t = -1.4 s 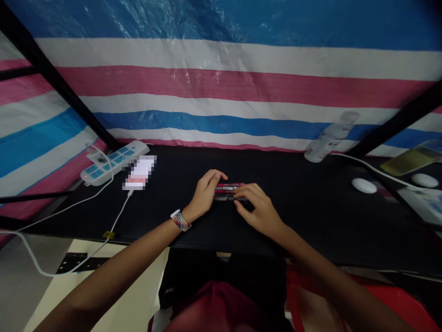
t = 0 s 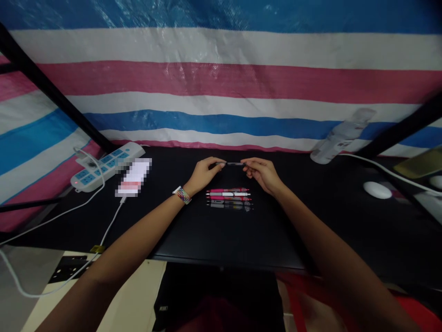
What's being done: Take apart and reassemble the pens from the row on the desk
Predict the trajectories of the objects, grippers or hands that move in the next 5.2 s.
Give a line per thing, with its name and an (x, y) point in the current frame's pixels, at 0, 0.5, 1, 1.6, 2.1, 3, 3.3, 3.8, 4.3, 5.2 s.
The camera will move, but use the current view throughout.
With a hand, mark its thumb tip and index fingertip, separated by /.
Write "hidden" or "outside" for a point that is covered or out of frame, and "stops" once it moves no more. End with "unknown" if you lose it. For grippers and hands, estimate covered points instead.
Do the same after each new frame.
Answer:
left hand: (223, 164)/(227, 163) (224, 166)/(227, 164) (222, 162)/(223, 172) (222, 162)/(221, 172) (223, 163)/(221, 160) (219, 159)/(219, 165) (220, 160)/(219, 165) (218, 157)/(217, 166) (215, 160)/(216, 156) (213, 159)/(215, 154)
right hand: (245, 163)/(242, 162) (243, 163)/(242, 163) (240, 165)/(240, 163) (241, 163)/(241, 162) (242, 162)/(242, 161) (243, 161)/(243, 161) (243, 161)/(243, 160) (245, 160)/(245, 159) (251, 157)/(252, 157) (256, 156)/(256, 156)

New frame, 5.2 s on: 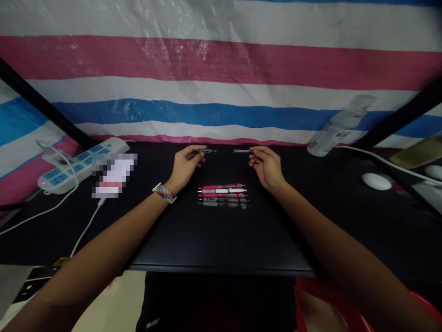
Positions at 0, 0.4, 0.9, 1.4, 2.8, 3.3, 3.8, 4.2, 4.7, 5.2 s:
left hand: (204, 153)/(207, 148) (204, 154)/(206, 147) (212, 159)/(214, 155) (210, 152)/(213, 153) (215, 160)/(214, 155) (217, 161)/(215, 155) (216, 160)/(215, 155) (215, 156)/(214, 165) (219, 164)/(216, 160) (220, 163)/(217, 160)
right hand: (251, 149)/(252, 149) (252, 150)/(252, 149) (238, 156)/(239, 155) (239, 155)/(239, 155) (242, 153)/(241, 153) (246, 153)/(241, 149) (243, 151)/(236, 150) (236, 153)/(233, 154) (247, 146)/(235, 150) (248, 148)/(239, 142)

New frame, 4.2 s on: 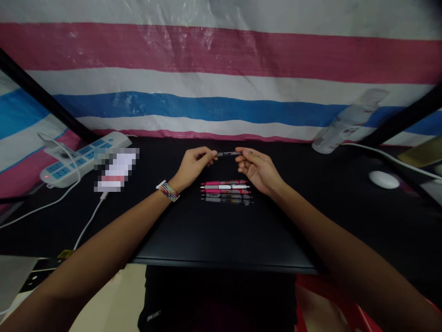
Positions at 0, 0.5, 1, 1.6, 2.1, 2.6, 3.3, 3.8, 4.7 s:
dark grey click pen: (227, 154) (229, 153) (230, 151) (230, 153) (230, 167) (228, 175) (229, 179) (230, 168) (230, 168)
left hand: (218, 151)/(216, 161) (222, 159)/(219, 156) (223, 159)/(220, 156) (221, 158)/(219, 157) (225, 171)/(222, 174) (223, 178)/(224, 174) (224, 176)/(224, 173) (213, 168)/(215, 165) (219, 161)/(221, 166)
right hand: (240, 149)/(237, 149) (251, 142)/(238, 146) (252, 144)/(243, 137) (247, 147)/(240, 144) (233, 169)/(234, 167) (234, 178)/(234, 177) (236, 179)/(233, 180) (247, 171)/(241, 166) (238, 162)/(232, 162)

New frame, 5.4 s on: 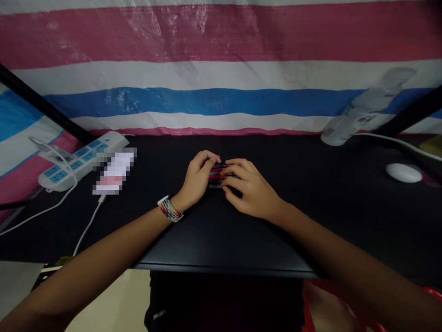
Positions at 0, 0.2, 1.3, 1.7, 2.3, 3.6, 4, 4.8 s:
dark grey click pen: (224, 186) (224, 189) (233, 159) (232, 158) (231, 156) (226, 147) stops
left hand: (215, 156)/(220, 163) (214, 156)/(219, 163) (222, 160)/(223, 159) (220, 155)/(217, 166) (223, 155)/(219, 162) (209, 148)/(205, 146) (210, 150)/(207, 147) (208, 149)/(204, 144)
right hand: (226, 187)/(222, 192) (224, 190)/(223, 194) (248, 152)/(245, 157) (244, 148)/(250, 162) (246, 145)/(250, 163) (255, 147)/(254, 145) (255, 147)/(254, 146) (263, 148)/(262, 141)

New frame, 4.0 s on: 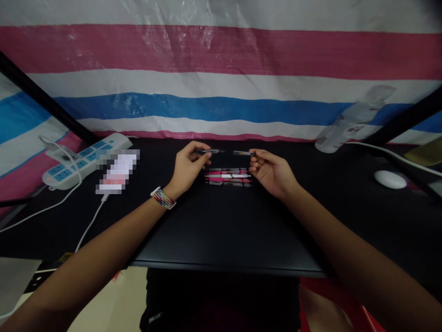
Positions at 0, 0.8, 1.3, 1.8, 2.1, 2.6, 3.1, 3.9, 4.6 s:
left hand: (211, 154)/(209, 150) (209, 152)/(206, 148) (208, 152)/(206, 147) (219, 159)/(218, 157) (214, 149)/(211, 169) (222, 164)/(218, 145) (214, 153)/(218, 151) (221, 164)/(221, 163) (222, 162)/(221, 159)
right hand: (253, 152)/(252, 150) (261, 153)/(261, 147) (260, 144)/(263, 151) (247, 152)/(249, 156) (245, 153)/(245, 154) (245, 154)/(244, 156) (245, 154)/(243, 154) (248, 151)/(245, 153) (256, 154)/(250, 150)

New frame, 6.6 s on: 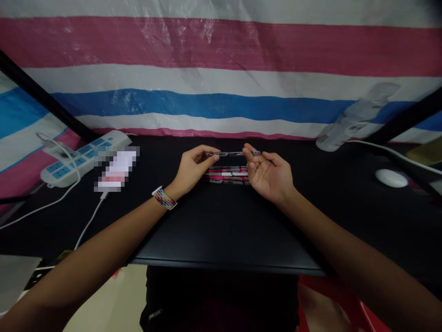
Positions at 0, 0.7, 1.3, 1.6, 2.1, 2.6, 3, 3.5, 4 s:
dark grey click pen: (233, 153) (233, 154) (233, 154) (233, 154) (233, 154) (230, 156) (228, 164) stops
left hand: (221, 156)/(219, 152) (222, 157)/(220, 152) (223, 157)/(220, 153) (222, 156)/(220, 153) (221, 157)/(220, 153) (216, 155)/(217, 152) (212, 164)/(216, 164) (220, 167)/(219, 164) (215, 157)/(220, 154)
right hand: (258, 152)/(249, 144) (258, 153)/(250, 144) (259, 153)/(253, 146) (258, 153)/(250, 145) (259, 153)/(252, 146) (246, 157)/(241, 154) (244, 165)/(235, 164) (242, 167)/(234, 164) (246, 161)/(239, 154)

